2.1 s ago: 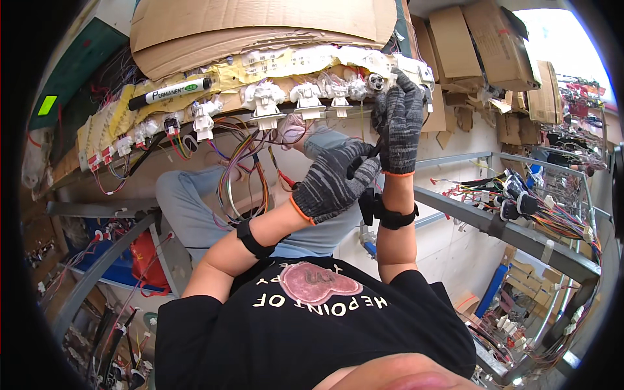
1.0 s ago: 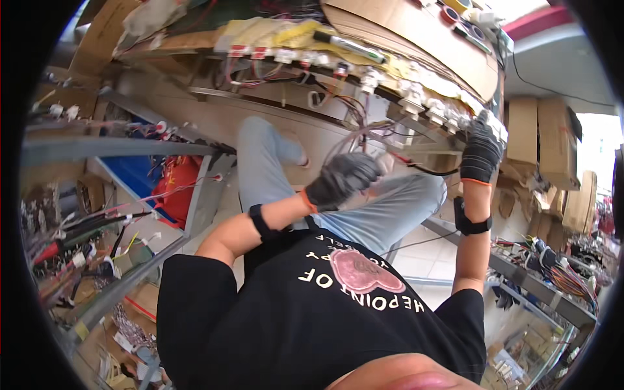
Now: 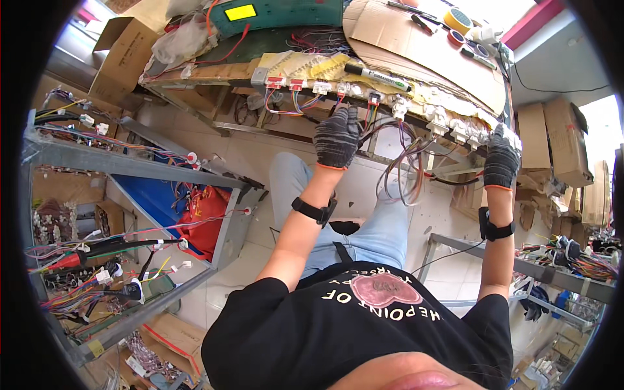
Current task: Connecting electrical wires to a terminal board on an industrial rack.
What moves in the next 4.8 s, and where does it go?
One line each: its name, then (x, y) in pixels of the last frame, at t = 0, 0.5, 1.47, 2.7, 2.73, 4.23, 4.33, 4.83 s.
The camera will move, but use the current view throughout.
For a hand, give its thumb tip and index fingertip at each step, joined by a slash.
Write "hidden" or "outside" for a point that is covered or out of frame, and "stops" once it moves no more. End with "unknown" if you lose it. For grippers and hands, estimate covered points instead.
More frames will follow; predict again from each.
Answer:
multicolored wire harness with white connectors: (402, 156) (397, 152) (399, 156) (389, 157) (389, 156) (397, 155) (398, 156) (403, 154)
left hand: (354, 115)/(348, 121) (356, 104)/(347, 115) (312, 137)/(312, 145) (299, 96)/(313, 93) (300, 96)/(314, 93) (320, 99)/(323, 95) stops
right hand: (501, 135)/(502, 129) (500, 135)/(502, 126) (496, 139)/(500, 123) (323, 104)/(321, 103) (324, 104)/(322, 103) (352, 133)/(348, 128) (354, 133)/(350, 129) (358, 134)/(354, 129)

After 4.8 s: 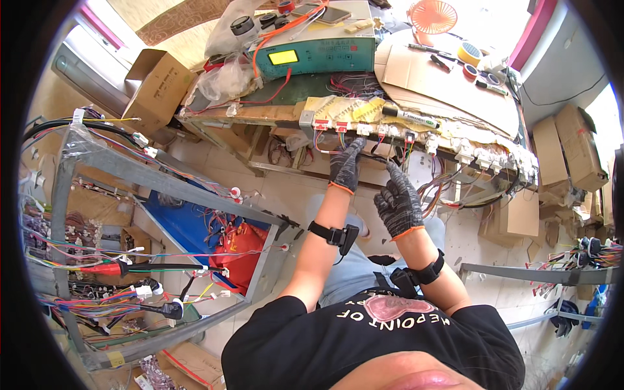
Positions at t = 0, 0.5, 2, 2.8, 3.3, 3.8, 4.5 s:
multicolored wire harness with white connectors: (434, 185) (437, 181) (436, 181) (436, 177) (433, 179) (417, 188) (410, 189)
left hand: (358, 140)/(358, 136) (361, 139)/(363, 138) (353, 138)/(356, 134) (357, 139)/(360, 136) (356, 138)/(358, 133) (357, 149)/(362, 139) (342, 140)/(348, 141)
right hand: (395, 170)/(391, 166) (399, 171)/(394, 164) (404, 171)/(402, 168) (402, 171)/(399, 165) (394, 171)/(387, 166) (361, 156)/(357, 150) (359, 139)/(356, 143)

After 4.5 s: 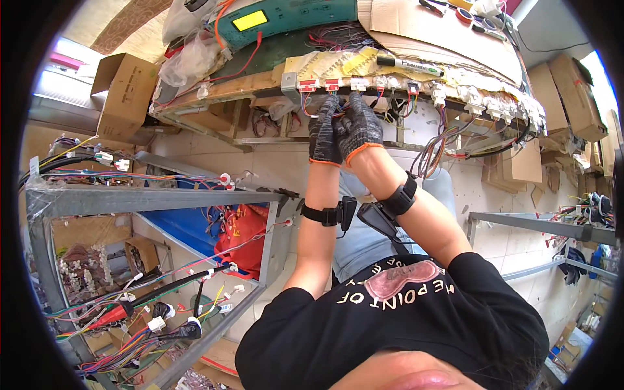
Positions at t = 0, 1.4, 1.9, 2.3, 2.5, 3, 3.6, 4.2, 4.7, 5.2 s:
multicolored wire harness with white connectors: (431, 151) (434, 146) (436, 148) (441, 137) (441, 137) (441, 137) (441, 137) (441, 137) (441, 137) (425, 143)
left hand: (333, 100)/(340, 99) (331, 91)/(331, 89) (330, 93)/(335, 92) (315, 127)/(322, 118) (326, 160)/(323, 151) (497, 208)/(477, 206) (526, 209)/(538, 178) (313, 123)/(320, 117) (300, 158)/(309, 151) (330, 130)/(330, 120)
right hand: (353, 95)/(350, 101) (355, 91)/(348, 96) (357, 90)/(355, 100) (397, 142)/(397, 128) (437, 161)/(436, 151) (434, 178)/(430, 168) (509, 171)/(506, 160) (564, 117)/(570, 81) (444, 17)/(437, 7) (450, 17)/(450, 13)

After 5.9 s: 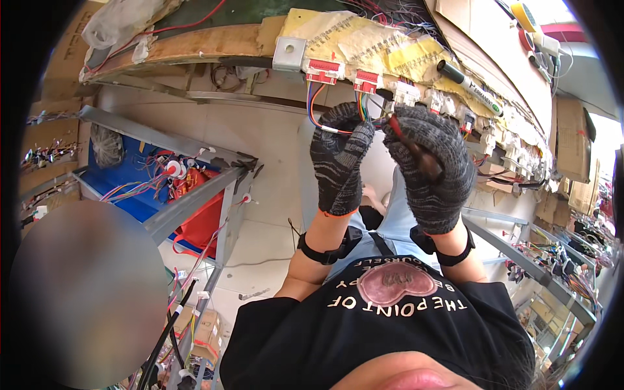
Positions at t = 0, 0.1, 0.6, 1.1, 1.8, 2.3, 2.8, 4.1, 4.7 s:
multicolored wire harness with white connectors: (375, 123) (375, 123) (374, 125) (380, 122) (463, 180) (452, 169) (429, 164) (446, 179) (470, 164)
small red and black screwdriver: (411, 146) (408, 142) (401, 136) (417, 137) (533, 219) (537, 193) hidden hidden (453, 185)
left hand: (367, 130)/(361, 111) (366, 128)/(358, 110) (368, 129)/(356, 109) (375, 117)/(371, 105) (324, 94)/(325, 82) (305, 85)/(314, 70) (346, 86)/(339, 68) (353, 100)/(358, 89) (373, 109)/(378, 100)
right hand: (395, 147)/(405, 125) (392, 145)/(403, 122) (386, 140)/(396, 118) (397, 137)/(410, 118) (519, 203)/(523, 204) (526, 175)/(523, 173) (517, 173)/(525, 170) (518, 207)/(517, 200) (423, 168)/(438, 149)

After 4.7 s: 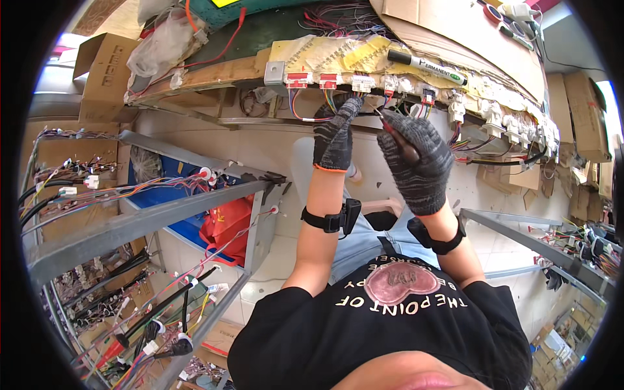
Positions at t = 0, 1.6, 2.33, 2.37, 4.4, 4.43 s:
multicolored wire harness with white connectors: (456, 142) (448, 148) stops
small red and black screwdriver: (398, 139) (385, 126) (386, 128) (386, 128) (367, 145) (360, 144)
right hand: (385, 139)/(390, 118) (377, 125)/(380, 107) (377, 125)/(380, 108) (378, 125)/(381, 108) (366, 134)/(365, 119) (362, 133)/(361, 117)

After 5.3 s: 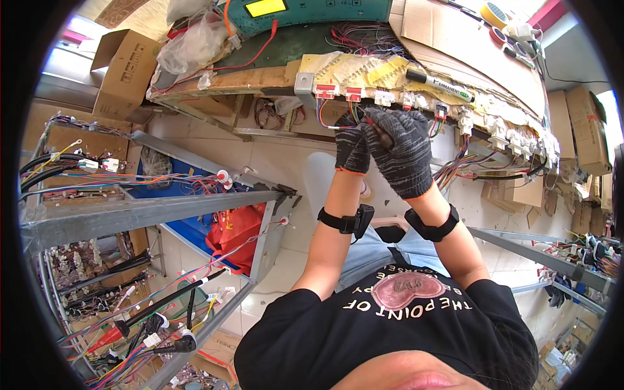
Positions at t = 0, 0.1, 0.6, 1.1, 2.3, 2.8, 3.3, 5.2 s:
multicolored wire harness with white connectors: (451, 166) (452, 166) (471, 183) (471, 183) (471, 183) (468, 173) (383, 230) (413, 280)
black and white permanent marker: (441, 86) (441, 86) (441, 86) (489, 109) (438, 67) (474, 73) stops
small red and black screwdriver: (378, 132) (379, 131) (465, 61) (470, 23) stops
left hand: (365, 117)/(378, 112) (371, 119)/(378, 112) (407, 109)/(405, 91) (423, 167)/(425, 154) (437, 71)/(437, 58) (390, 131)/(403, 116) (327, 279)/(326, 270) (381, 292)/(380, 282)
right hand: (373, 129)/(374, 114) (373, 128)/(374, 114) (489, 97)/(518, 77) (483, 98)/(477, 105) (418, 156)/(415, 137) (413, 156)/(420, 150) (505, 194)/(506, 175) (536, 204)/(540, 198)

